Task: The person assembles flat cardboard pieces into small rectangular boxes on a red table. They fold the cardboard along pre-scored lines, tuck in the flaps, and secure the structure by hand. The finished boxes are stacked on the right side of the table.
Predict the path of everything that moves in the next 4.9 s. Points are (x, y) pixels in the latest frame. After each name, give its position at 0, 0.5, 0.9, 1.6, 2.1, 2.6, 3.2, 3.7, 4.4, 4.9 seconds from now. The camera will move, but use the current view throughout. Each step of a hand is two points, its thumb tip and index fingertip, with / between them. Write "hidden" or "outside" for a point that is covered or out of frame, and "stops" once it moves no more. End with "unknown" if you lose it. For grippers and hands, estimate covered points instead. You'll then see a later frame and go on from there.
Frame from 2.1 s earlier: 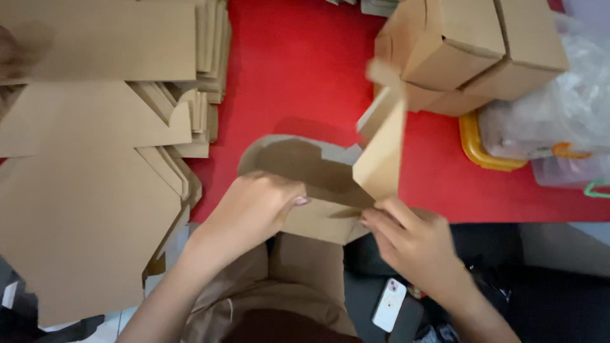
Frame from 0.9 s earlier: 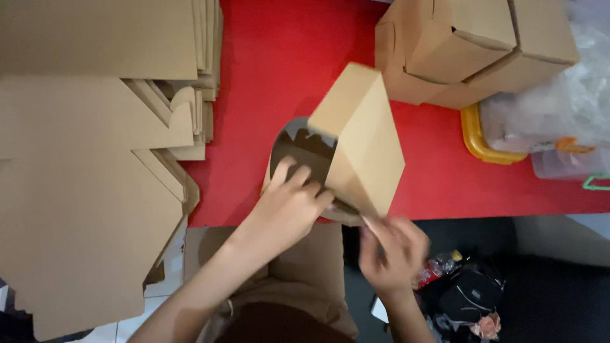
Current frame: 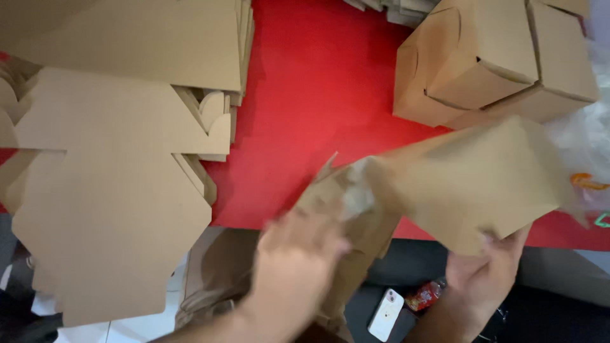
brown cardboard box with hinged lid: (396, 205) (355, 206) (383, 200) (385, 198) (388, 196) (387, 197) (385, 198) (387, 201) (382, 203) (361, 197)
left hand: (342, 239)/(336, 195) (306, 222)/(300, 218) (295, 225)/(306, 191) (281, 216)/(301, 186) (281, 231)/(313, 196) (310, 204)/(323, 195) (308, 201)/(320, 195) (296, 207)/(307, 202) (307, 204)/(309, 185) (298, 178)/(310, 181)
right hand: (477, 229)/(531, 182) (380, 242)/(374, 233) (349, 168)/(332, 159) (361, 161)/(356, 161) (377, 137)/(376, 139) (336, 166)/(335, 167) (346, 158)/(345, 161) (338, 169)/(338, 171) (328, 182)/(325, 178) (588, 283)/outside

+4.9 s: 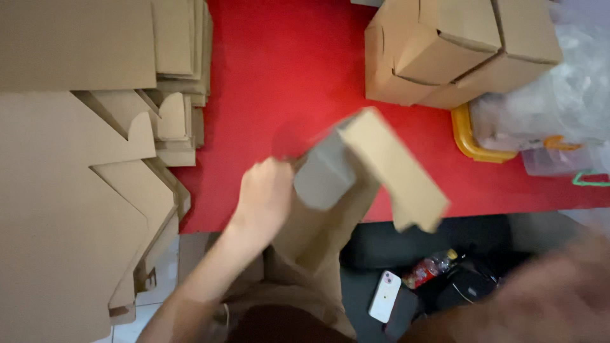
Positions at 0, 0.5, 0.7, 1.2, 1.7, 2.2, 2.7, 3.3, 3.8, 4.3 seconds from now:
brown cardboard box with hinged lid: (341, 186) (302, 138) (300, 132) (320, 136) (313, 146) (325, 149) (323, 154) (326, 159) (333, 171) (324, 171)
left hand: (275, 174)/(288, 175) (286, 194)/(250, 130) (301, 202)/(236, 120) (282, 146)/(247, 91) (343, 168)/(309, 102) (322, 222)/(356, 149) (309, 209)/(337, 152) (292, 201)/(325, 139) (287, 179)/(307, 137) (297, 185)/(302, 145)
right hand: (560, 247)/(584, 220) (327, 179)/(333, 107) (334, 177)/(327, 93) (325, 123)/(314, 55) (337, 107)/(330, 78) (374, 108)/(359, 112) (380, 114)/(369, 109) (373, 131)/(377, 104) (357, 151)/(370, 98) (344, 174)/(336, 115)

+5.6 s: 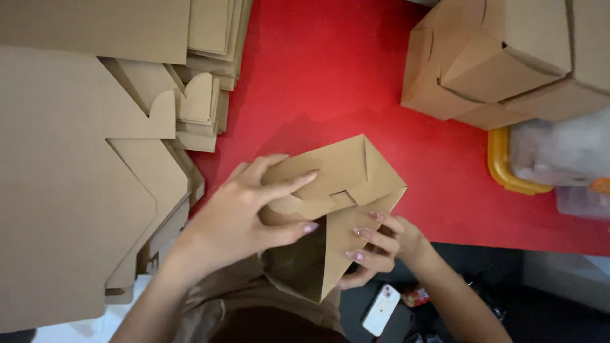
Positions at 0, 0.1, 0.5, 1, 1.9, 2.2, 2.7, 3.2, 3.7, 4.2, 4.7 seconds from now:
brown cardboard box with hinged lid: (329, 210) (325, 211) (330, 211) (324, 204) (317, 123) (332, 127) (340, 128) (330, 145) (349, 182) (341, 198) (332, 197)
left hand: (309, 233)/(319, 178) (305, 232)/(316, 179) (287, 219)/(310, 171) (298, 226)/(309, 168) (274, 149)/(262, 93) (324, 181)/(283, 108) (310, 183)/(275, 107) (319, 222)/(266, 118) (345, 268)/(323, 163) (366, 183)/(357, 160) (360, 177)/(351, 152)
right hand: (340, 278)/(341, 285) (351, 266)/(353, 275) (390, 259)/(385, 264) (332, 289)/(337, 279) (345, 170)/(372, 88) (361, 159)/(369, 112) (375, 154)/(367, 149) (365, 205)/(355, 161) (420, 187)/(368, 179) (373, 189)/(376, 104) (375, 178)/(388, 111)

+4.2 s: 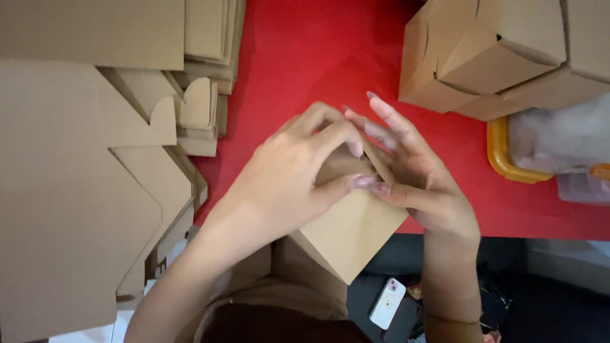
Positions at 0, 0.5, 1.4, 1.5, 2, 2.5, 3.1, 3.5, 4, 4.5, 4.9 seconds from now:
brown cardboard box with hinged lid: (343, 195) (334, 195) (324, 201) (322, 202) (323, 203) (326, 200) (325, 200) (322, 199) (324, 207) (322, 211) (322, 229)
left hand: (367, 179)/(357, 157) (361, 174)/(350, 149) (326, 153)/(330, 155) (326, 156)/(327, 153) (331, 166)/(321, 151) (331, 162)/(316, 162) (329, 161)/(314, 164) (330, 156)/(312, 160) (339, 158)/(308, 161) (332, 163)/(323, 160) (335, 198)/(322, 148)
right hand: (374, 185)/(374, 100) (375, 174)/(385, 107) (345, 178)/(357, 117) (343, 180)/(346, 122) (337, 178)/(350, 116) (352, 153)/(347, 107) (360, 147)/(343, 121) (355, 166)/(344, 120) (360, 196)/(337, 134) (338, 215)/(329, 147) (332, 335)/(346, 202)

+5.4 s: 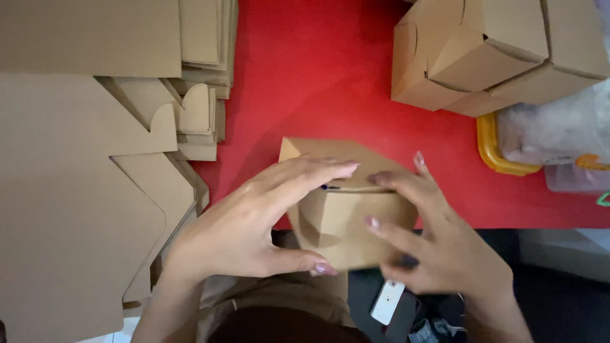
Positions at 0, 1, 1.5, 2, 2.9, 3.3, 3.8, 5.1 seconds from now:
brown cardboard box with hinged lid: (348, 205) (323, 173) (320, 170) (321, 168) (323, 168) (321, 170) (313, 166) (309, 174)
left hand: (333, 267)/(353, 167) (316, 169)/(295, 115) (320, 166)/(292, 105) (302, 148)/(284, 100) (320, 164)/(300, 141) (344, 177)/(309, 134) (355, 181)/(318, 135) (342, 158)/(311, 130)
right hand: (375, 256)/(369, 228) (349, 228)/(393, 158) (313, 189)/(327, 126) (313, 182)/(310, 125) (342, 141)/(314, 120) (342, 143)/(309, 115) (330, 138)/(310, 107) (363, 169)/(308, 138)

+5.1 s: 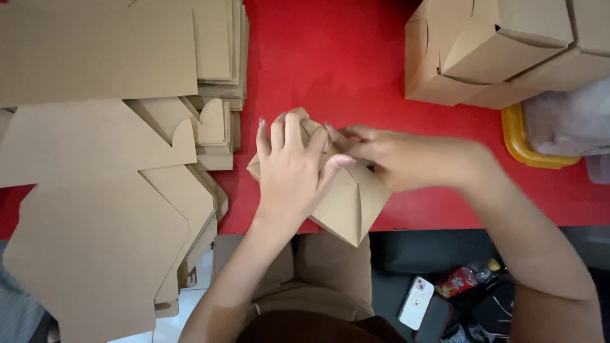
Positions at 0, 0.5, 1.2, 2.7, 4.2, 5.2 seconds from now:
brown cardboard box with hinged lid: (322, 176) (324, 180) (323, 178) (347, 142) (342, 133) (398, 42)
left hand: (352, 159)/(322, 134) (347, 152)/(326, 137) (351, 149)/(331, 130) (343, 143)/(300, 92) (307, 167)/(295, 124) (386, 29)/(352, 18)
right hand: (377, 169)/(321, 142) (345, 152)/(330, 131) (387, 181)/(373, 153) (381, 184)/(386, 129) (390, 128)/(389, 112) outside

